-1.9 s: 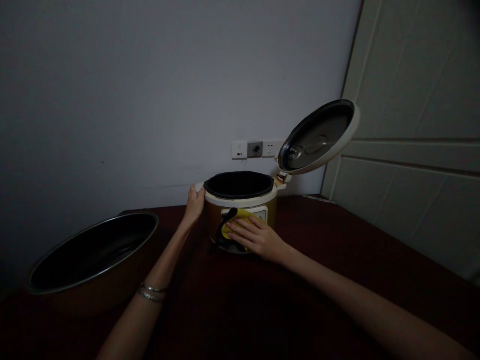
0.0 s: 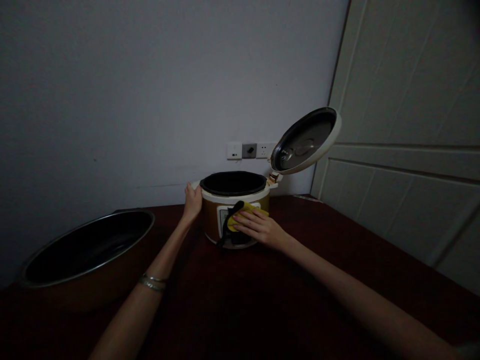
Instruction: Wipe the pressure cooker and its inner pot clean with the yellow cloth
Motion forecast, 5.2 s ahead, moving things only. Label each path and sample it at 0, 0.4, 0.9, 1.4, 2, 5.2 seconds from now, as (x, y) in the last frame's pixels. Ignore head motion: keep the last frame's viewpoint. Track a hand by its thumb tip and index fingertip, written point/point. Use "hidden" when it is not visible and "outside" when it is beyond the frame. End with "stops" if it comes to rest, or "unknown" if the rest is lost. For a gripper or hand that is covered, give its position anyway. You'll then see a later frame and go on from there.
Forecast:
yellow cloth with black trim: (240, 219) (219, 232) (249, 243) (273, 227) (246, 274) (263, 246)
white and brown pressure cooker lid: (305, 141) (305, 141) (305, 141) (305, 141) (305, 141) (253, 145)
left hand: (198, 186)/(192, 181) (199, 186)/(194, 182) (199, 186)/(193, 181) (199, 186)/(191, 181) (199, 187)/(191, 182) (189, 183)/(194, 181)
right hand: (247, 232)/(234, 228) (221, 250)/(214, 242) (254, 257)/(244, 256) (273, 213)/(272, 216) (247, 260)/(241, 254) (256, 127)/(256, 126)

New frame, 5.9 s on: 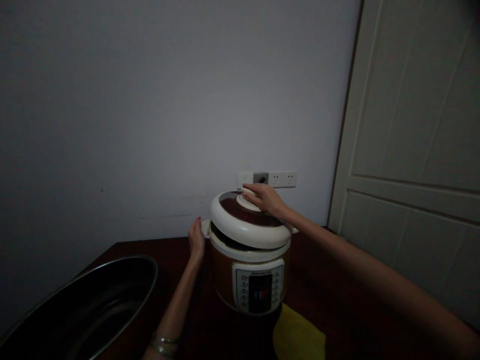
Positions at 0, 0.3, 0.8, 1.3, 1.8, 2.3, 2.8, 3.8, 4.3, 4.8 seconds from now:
yellow cloth with black trim: (299, 336) (299, 336) (299, 336) (299, 336) (299, 336) (299, 336) (290, 329) (271, 194) (287, 192) (274, 197)
white and brown pressure cooker lid: (250, 218) (249, 221) (249, 222) (249, 224) (250, 228) (252, 224) stops
left hand: (198, 220)/(202, 217) (198, 221)/(201, 217) (198, 220)/(202, 217) (198, 221)/(202, 217) (198, 222)/(202, 217) (200, 223)/(201, 216) (199, 221)/(198, 209) (216, 217)/(217, 211) stops
right hand: (245, 195)/(241, 188) (242, 198)/(238, 191) (240, 200)/(237, 194) (239, 202)/(236, 196) (238, 205)/(235, 197) (297, 259)/(291, 259) (302, 355)/(284, 315) (268, 198)/(271, 207) (285, 186)/(287, 195) (272, 201)/(270, 207)

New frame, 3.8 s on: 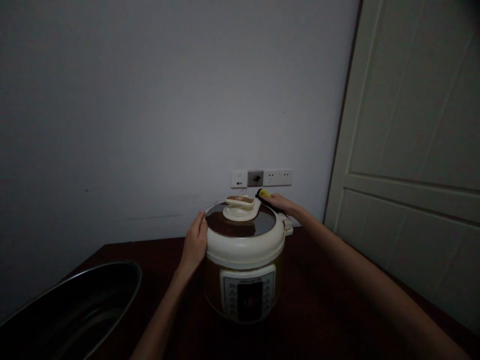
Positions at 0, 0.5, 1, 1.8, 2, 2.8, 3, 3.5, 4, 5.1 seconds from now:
yellow cloth with black trim: (264, 195) (280, 192) (267, 198) (281, 213) (262, 198) (285, 232) (287, 228) (276, 215) hidden (217, 238)
left hand: (205, 220)/(207, 213) (204, 220)/(206, 213) (204, 220)/(206, 213) (204, 221)/(207, 213) (204, 221)/(207, 213) (203, 222)/(207, 213) (203, 222)/(207, 213) (203, 222)/(207, 213) (203, 222)/(206, 213) (228, 246)/(214, 221)
right hand: (261, 198)/(264, 207) (279, 186)/(281, 195) (265, 202)/(264, 207) (265, 217)/(261, 208) (256, 196)/(253, 205) (265, 244)/(278, 221) (268, 235)/(279, 216) (255, 228)/(256, 213) unknown

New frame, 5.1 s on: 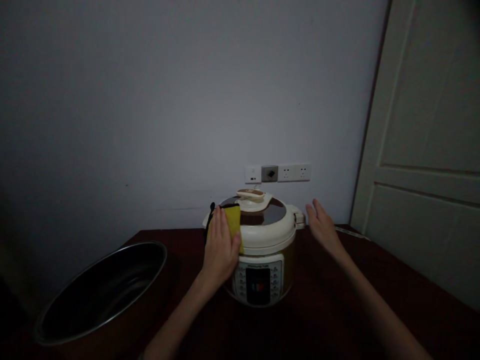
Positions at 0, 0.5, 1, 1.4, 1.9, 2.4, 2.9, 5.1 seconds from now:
yellow cloth with black trim: (227, 224) (230, 198) (249, 189) (235, 190) (219, 207) (231, 193) (254, 187) (267, 240)
left hand: (237, 233)/(225, 210) (234, 192)/(240, 199) (254, 189)/(255, 193) (239, 186)/(245, 194) (223, 202)/(231, 208) (239, 187)/(245, 198) (254, 182)/(258, 193) (304, 268)/(284, 228)
right hand: (308, 206)/(311, 199) (298, 209)/(288, 214) stops

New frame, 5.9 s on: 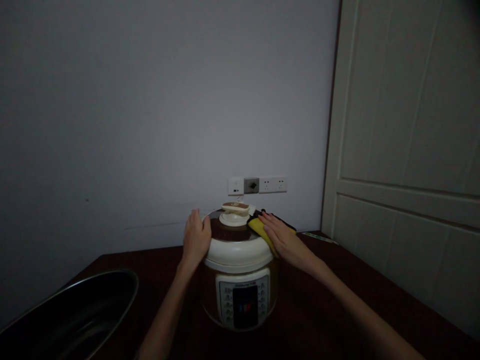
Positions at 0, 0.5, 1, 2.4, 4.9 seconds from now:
yellow cloth with black trim: (266, 230) (244, 202) (247, 204) (245, 202) (234, 197)
left hand: (206, 217)/(202, 208) (208, 220)/(206, 213) (208, 220)/(205, 215) (208, 219)/(207, 215) (231, 192)/(237, 203)
right hand: (264, 229)/(257, 217) (242, 197)/(241, 207) (242, 200)/(238, 203) (246, 201)/(240, 206) (276, 224)/(273, 216)

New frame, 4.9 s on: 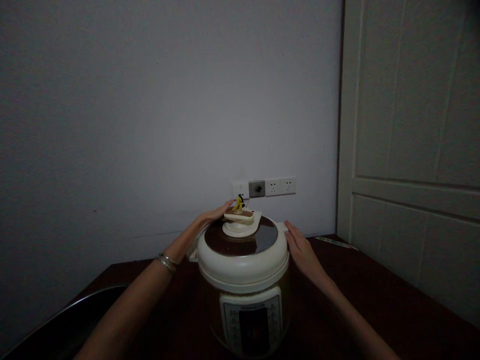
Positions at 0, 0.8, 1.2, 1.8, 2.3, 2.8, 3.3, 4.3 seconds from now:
yellow cloth with black trim: (239, 204) (229, 215) (228, 218) (226, 229) (282, 237) (262, 193) (239, 208) hidden
left hand: (234, 199)/(241, 210) (231, 218)/(238, 223) (229, 228)/(231, 230) (242, 242)/(237, 242) (287, 243)/(288, 253) (201, 231)/(201, 225) (205, 236)/(207, 229) (206, 236)/(208, 229)
right hand: (285, 233)/(282, 223) (286, 233)/(282, 223) (286, 233)/(282, 223) (286, 233)/(281, 223) (287, 254)/(275, 225) (261, 194)/(257, 188) (243, 207)/(238, 211) unknown

